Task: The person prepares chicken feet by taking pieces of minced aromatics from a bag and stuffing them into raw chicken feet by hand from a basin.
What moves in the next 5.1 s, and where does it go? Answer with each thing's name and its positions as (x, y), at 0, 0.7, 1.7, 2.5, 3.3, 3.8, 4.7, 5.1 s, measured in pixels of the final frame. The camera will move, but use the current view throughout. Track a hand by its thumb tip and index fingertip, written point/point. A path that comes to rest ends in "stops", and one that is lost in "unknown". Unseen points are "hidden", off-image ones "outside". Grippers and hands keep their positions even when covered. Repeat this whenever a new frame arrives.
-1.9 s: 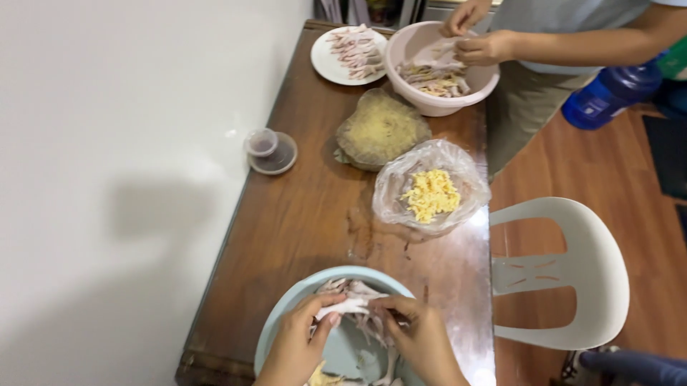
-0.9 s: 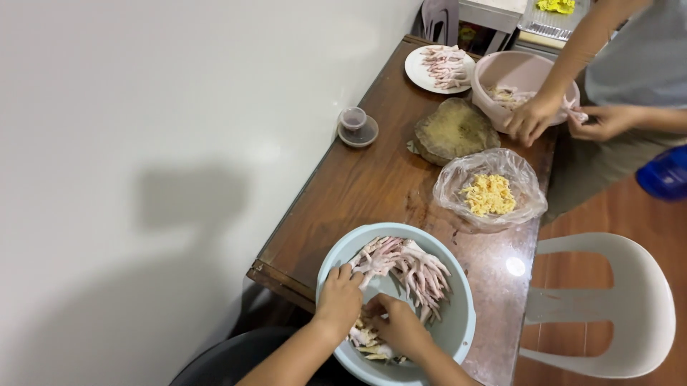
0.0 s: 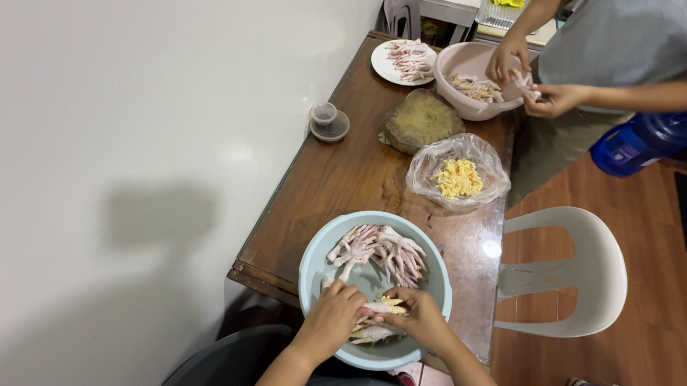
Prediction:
pale raw chicken foot: (381, 307) (379, 305) (372, 310) (376, 309) (367, 302) (370, 300) (374, 306) (374, 305)
left hand: (367, 311)/(361, 309) (360, 306)/(360, 303) (371, 313)/(365, 305) (366, 309)/(367, 302) (362, 304)/(361, 295) stops
right hand: (379, 319)/(380, 304) (382, 321)/(383, 314) (382, 313)/(383, 313) (403, 320)/(392, 314) (369, 313)/(369, 305) (376, 304)/(373, 315) (389, 311)/(378, 316) (395, 314)/(377, 314)

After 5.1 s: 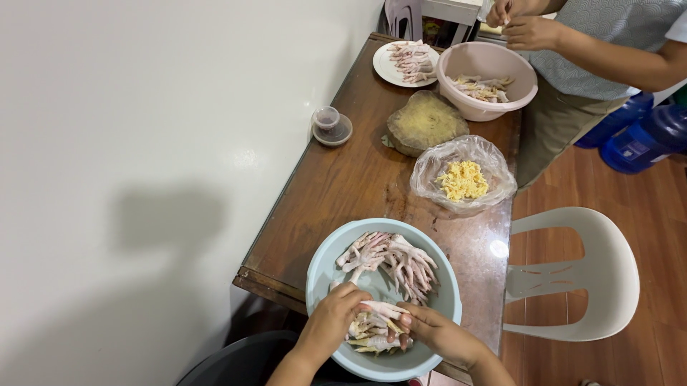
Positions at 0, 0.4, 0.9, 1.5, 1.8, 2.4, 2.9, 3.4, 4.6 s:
pale raw chicken foot: (380, 308) (380, 309) (379, 309) (372, 297) (369, 298) (373, 300) (371, 300) (369, 295) (370, 294)
left hand: (362, 310)/(369, 298) (365, 309)/(368, 300) (361, 308)/(367, 298) (357, 301)/(362, 291) (356, 300)/(358, 294) (361, 299)/(360, 295) (361, 297)/(359, 294) stops
right hand: (402, 316)/(383, 316) (407, 315)/(386, 316) (408, 309)/(391, 324) (417, 302)/(400, 310) (412, 305)/(400, 315) (397, 304)/(398, 321) (394, 304)/(390, 322) (404, 293)/(400, 307) (393, 307)/(396, 304)

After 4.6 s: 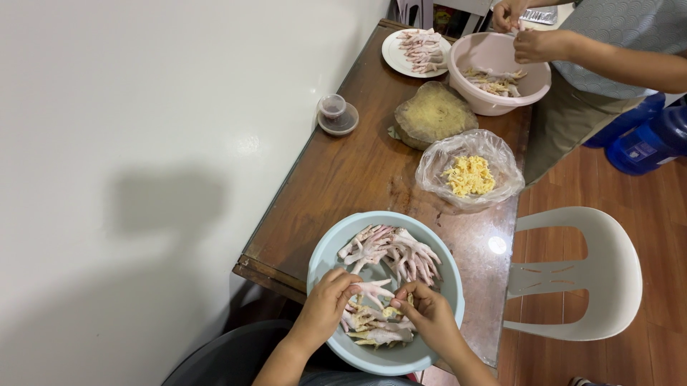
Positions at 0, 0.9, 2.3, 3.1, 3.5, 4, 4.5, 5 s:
left hand: (359, 289)/(359, 283) (358, 283)/(356, 288) (370, 298)/(368, 292) (366, 288)/(365, 287) stops
right hand: (393, 303)/(395, 300) (392, 305)/(398, 306) (381, 296)/(380, 289) (378, 288)/(371, 285) (374, 292)/(374, 288) (374, 294)/(374, 295) (379, 292)/(377, 293) (371, 300)/(371, 310)

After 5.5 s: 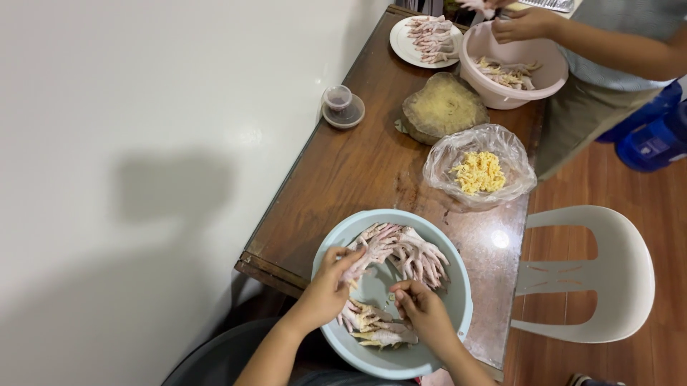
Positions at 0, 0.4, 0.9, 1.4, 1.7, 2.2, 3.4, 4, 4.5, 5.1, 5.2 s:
pale raw chicken foot: (362, 263) (373, 249) hidden hidden hidden (376, 261) stops
left hand: (347, 284)/(366, 247) (355, 254)/(359, 251) (423, 253)/(429, 241) (453, 206)/(457, 196) (377, 252)/(381, 249) (354, 301)/(352, 284) (384, 322)/(380, 318) (385, 312)/(386, 315) (372, 302)/(375, 299) (390, 317)/(386, 306) (389, 315)/(386, 305)
right hand: (400, 292)/(392, 294) (404, 299)/(393, 283) (441, 265)/(439, 255) (497, 205)/(495, 186) (400, 281)/(396, 271) (375, 327)/(373, 319) (389, 329)/(385, 321) (390, 320)/(394, 314) (411, 307)/(410, 303) (397, 311)/(393, 313) (401, 306)/(395, 310)

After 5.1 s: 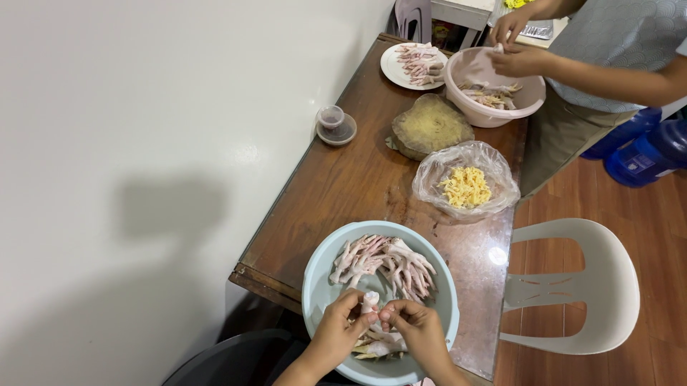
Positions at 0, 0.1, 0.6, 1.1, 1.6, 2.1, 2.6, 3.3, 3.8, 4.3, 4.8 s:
pale raw chicken foot: (370, 307) (371, 308) (367, 301) (360, 298) (365, 306) (349, 293) (365, 302) (373, 299) (363, 247) stops
left hand: (377, 316)/(373, 306) (376, 314)/(373, 306) (364, 307)/(364, 299) (356, 295)/(357, 291) (363, 300)/(360, 295) (341, 284)/(343, 283) (362, 294)/(355, 291) (359, 283)/(364, 304) (354, 253)/(351, 244) (350, 283)/(352, 275) (360, 319)/(365, 315)
right hand: (386, 313)/(382, 315) (389, 308)/(384, 312) (389, 310)/(386, 302) (402, 297)/(398, 292) (384, 313)/(384, 309) (393, 311)/(388, 314) (385, 311)/(378, 315) (397, 292)/(386, 312) (398, 290)/(388, 305) (397, 301)/(387, 299) (396, 317)/(382, 301)

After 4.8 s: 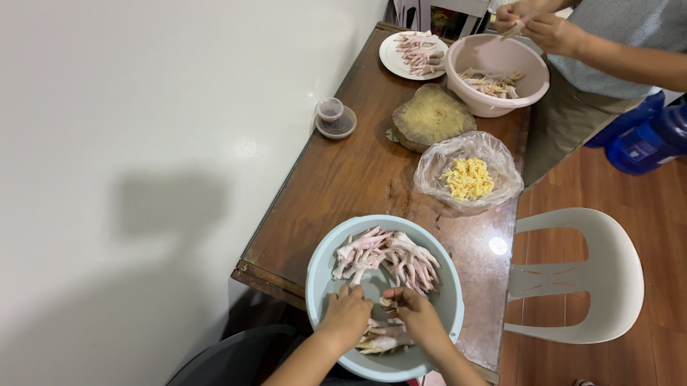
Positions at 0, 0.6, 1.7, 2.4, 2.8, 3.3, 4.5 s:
left hand: (362, 316)/(367, 311) (376, 298)/(377, 291) (372, 295)/(370, 287) (375, 297)/(366, 295) (376, 299)/(379, 290) (375, 296)/(376, 294) (382, 314)/(377, 299)
right hand: (398, 312)/(384, 296) (407, 297)/(395, 292) (383, 315)/(374, 311) (394, 320)/(381, 299) (390, 307)/(382, 295) (383, 321)/(380, 316) (389, 302)/(384, 303)

